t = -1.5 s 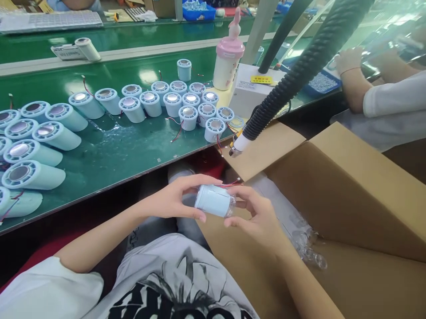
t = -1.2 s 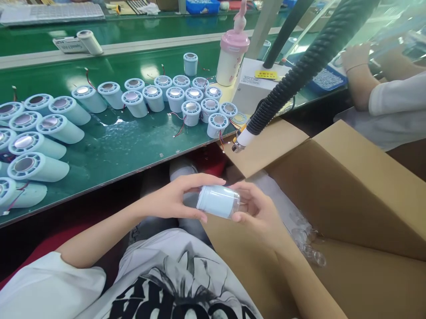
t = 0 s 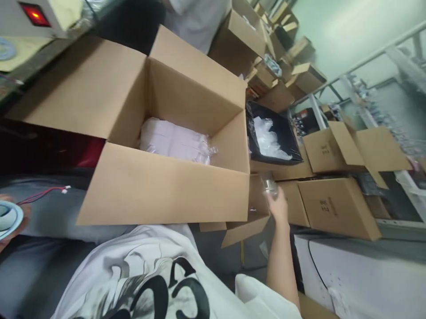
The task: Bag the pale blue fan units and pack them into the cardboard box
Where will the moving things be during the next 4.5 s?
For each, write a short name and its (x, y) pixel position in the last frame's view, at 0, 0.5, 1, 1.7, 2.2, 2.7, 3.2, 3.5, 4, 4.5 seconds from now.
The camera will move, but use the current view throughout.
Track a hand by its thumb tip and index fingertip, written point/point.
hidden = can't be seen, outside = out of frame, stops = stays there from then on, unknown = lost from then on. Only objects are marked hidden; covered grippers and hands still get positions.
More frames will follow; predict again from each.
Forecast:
clear plastic sleeve: (211, 151) (211, 151) (200, 142) (21, 224) outside (2, 247) outside outside outside (2, 263)
right hand: (269, 186)/(279, 186) (219, 143)/(220, 142) (195, 142)/(197, 145) (35, 231)/(50, 228) (31, 238)/outside (40, 249)/outside outside/(13, 219) outside/(15, 222) outside outside/(33, 246)

